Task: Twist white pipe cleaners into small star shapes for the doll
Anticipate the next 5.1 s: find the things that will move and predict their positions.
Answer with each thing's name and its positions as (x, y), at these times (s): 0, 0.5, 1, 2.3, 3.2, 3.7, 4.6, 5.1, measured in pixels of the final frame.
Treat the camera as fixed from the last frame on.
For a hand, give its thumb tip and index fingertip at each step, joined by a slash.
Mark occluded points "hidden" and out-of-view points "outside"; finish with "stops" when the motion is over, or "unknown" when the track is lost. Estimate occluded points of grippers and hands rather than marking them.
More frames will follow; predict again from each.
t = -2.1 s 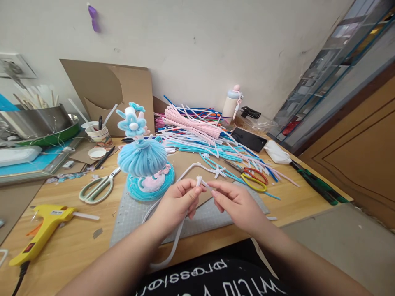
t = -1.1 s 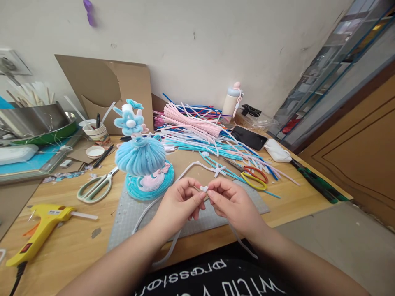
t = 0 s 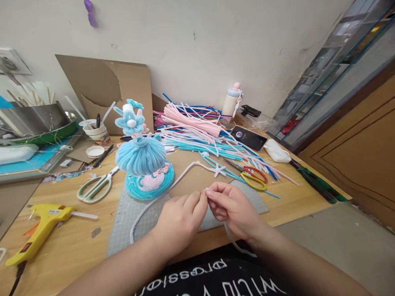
long white pipe cleaner with star end: (206, 192) (206, 198) (208, 200) (210, 208) (210, 213) (209, 214) (214, 216) (208, 215)
left hand: (201, 208)/(207, 200) (199, 207)/(213, 199) (203, 203)/(205, 205) (206, 213)/(202, 220) (204, 216)/(205, 219) (206, 214)/(211, 215) (207, 217)/(206, 221) (204, 217)/(206, 220)
right hand: (206, 190)/(212, 198) (206, 201)/(213, 202) (209, 200)/(218, 203) (211, 211)/(220, 215) (214, 216)/(219, 217) (210, 212)/(216, 217) (214, 213)/(219, 220) (212, 218)/(220, 224)

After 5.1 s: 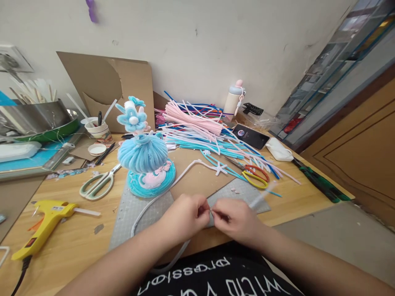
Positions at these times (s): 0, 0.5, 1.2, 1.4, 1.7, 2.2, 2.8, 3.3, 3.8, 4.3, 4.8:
long white pipe cleaner with star end: (210, 212) (214, 217) (216, 214) (217, 221) (220, 222) (195, 217) (211, 182) (199, 186) (198, 189) (199, 190) (193, 186)
left hand: (206, 214)/(208, 217) (208, 217)/(210, 220) (212, 212)/(212, 216) (214, 217)/(214, 224) (220, 222)/(217, 227) (200, 192)/(203, 190) (194, 187)/(199, 187) (190, 188)/(199, 180) (200, 192)/(196, 193) (201, 192)/(197, 195) (198, 189)/(193, 186)
right hand: (214, 215)/(222, 221) (215, 220)/(226, 225) (216, 214)/(221, 216) (223, 225)/(229, 232) (230, 226)/(231, 235) (251, 171)/(248, 172) (212, 174)/(211, 170) (198, 184)/(195, 181) (201, 173)/(200, 183) (204, 193)/(206, 196) (198, 184)/(197, 184)

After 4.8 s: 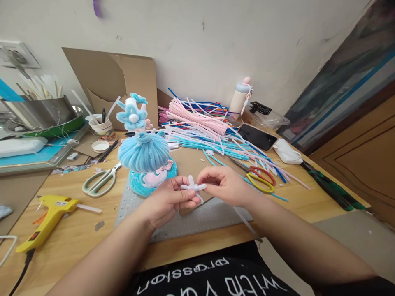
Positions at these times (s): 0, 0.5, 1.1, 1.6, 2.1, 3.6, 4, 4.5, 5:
long white pipe cleaner with star end: (194, 187) (188, 181) (183, 176) (183, 176) (190, 186) (187, 179) (187, 179) (187, 178) (183, 176)
left hand: (199, 191)/(194, 188) (194, 185)/(186, 186) (185, 176)/(183, 175) (185, 175)/(183, 177) (193, 188)/(190, 188) (192, 179)/(188, 180) (191, 179)/(187, 180) (191, 176)/(189, 178) (187, 175)/(184, 177)
right hand: (199, 186)/(198, 186) (191, 183)/(192, 184) (193, 177)/(194, 179) (191, 186)/(189, 190) (192, 183)/(193, 180) (189, 181)/(190, 182) (192, 178)/(192, 180) (187, 181)/(192, 180) (187, 179)/(190, 181)

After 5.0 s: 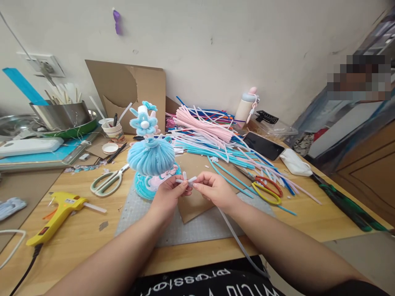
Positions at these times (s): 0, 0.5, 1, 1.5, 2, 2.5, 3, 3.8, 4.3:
long white pipe cleaner with star end: (188, 181) (190, 185) (199, 201) (196, 193) (194, 186) (194, 188) (194, 186) (192, 182) (193, 186)
left hand: (191, 180)/(188, 182) (194, 186)/(191, 185) (202, 204)/(197, 202) (199, 194)/(195, 197) (196, 187)/(195, 188) (195, 187)/(195, 188) (195, 186)/(193, 183) (196, 186)/(193, 183) (196, 188)/(194, 188)
right hand: (192, 185)/(195, 186) (198, 191)/(194, 195) (200, 197)/(199, 194) (200, 191)/(197, 197) (197, 186)/(198, 190) (196, 188)/(195, 186) (195, 188)/(194, 184) (197, 185)/(198, 186) (202, 193)/(199, 199)

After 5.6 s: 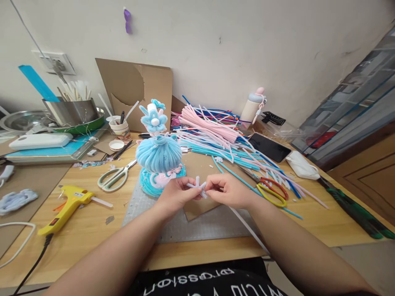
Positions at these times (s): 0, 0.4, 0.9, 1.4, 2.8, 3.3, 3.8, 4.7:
long white pipe cleaner with star end: (199, 187) (218, 221) (220, 228) (223, 235) (212, 205) (208, 199) (196, 183) (198, 184)
blue pipe cleaner doll ornament: (159, 155) (159, 155) (159, 155) (159, 156) (160, 147) stops
left hand: (206, 188)/(202, 190) (222, 225)/(217, 221) (223, 233)/(221, 228) (227, 243)/(226, 237) (217, 210)/(212, 208) (214, 201)/(208, 203) (198, 182)/(196, 188) (202, 187)/(198, 188)
right hand: (207, 194)/(209, 197) (184, 170)/(184, 167) (172, 173)/(174, 163) (161, 197)/(163, 179) unknown

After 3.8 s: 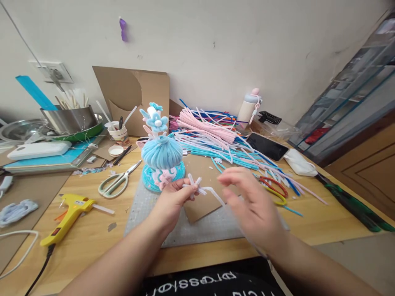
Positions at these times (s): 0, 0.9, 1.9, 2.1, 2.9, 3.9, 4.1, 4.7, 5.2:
long white pipe cleaner with star end: (196, 186) (199, 187) (201, 192) (205, 201) (196, 184) (197, 185) (198, 188) (201, 192) (201, 185)
left hand: (199, 185)/(197, 191) (203, 190)/(199, 191) (207, 198)/(204, 197) (209, 206)/(205, 204) (200, 188)/(195, 187) (200, 189)/(198, 188) (199, 191)/(200, 188) (203, 192)/(202, 192) (203, 189)/(200, 187)
right hand: (223, 189)/(219, 180) (204, 192)/(205, 194) (209, 192)/(209, 197) (208, 197)/(209, 196) (202, 188)/(200, 189) (201, 187)/(201, 189) (202, 190)/(199, 192) (207, 192)/(207, 192) (205, 187)/(205, 187)

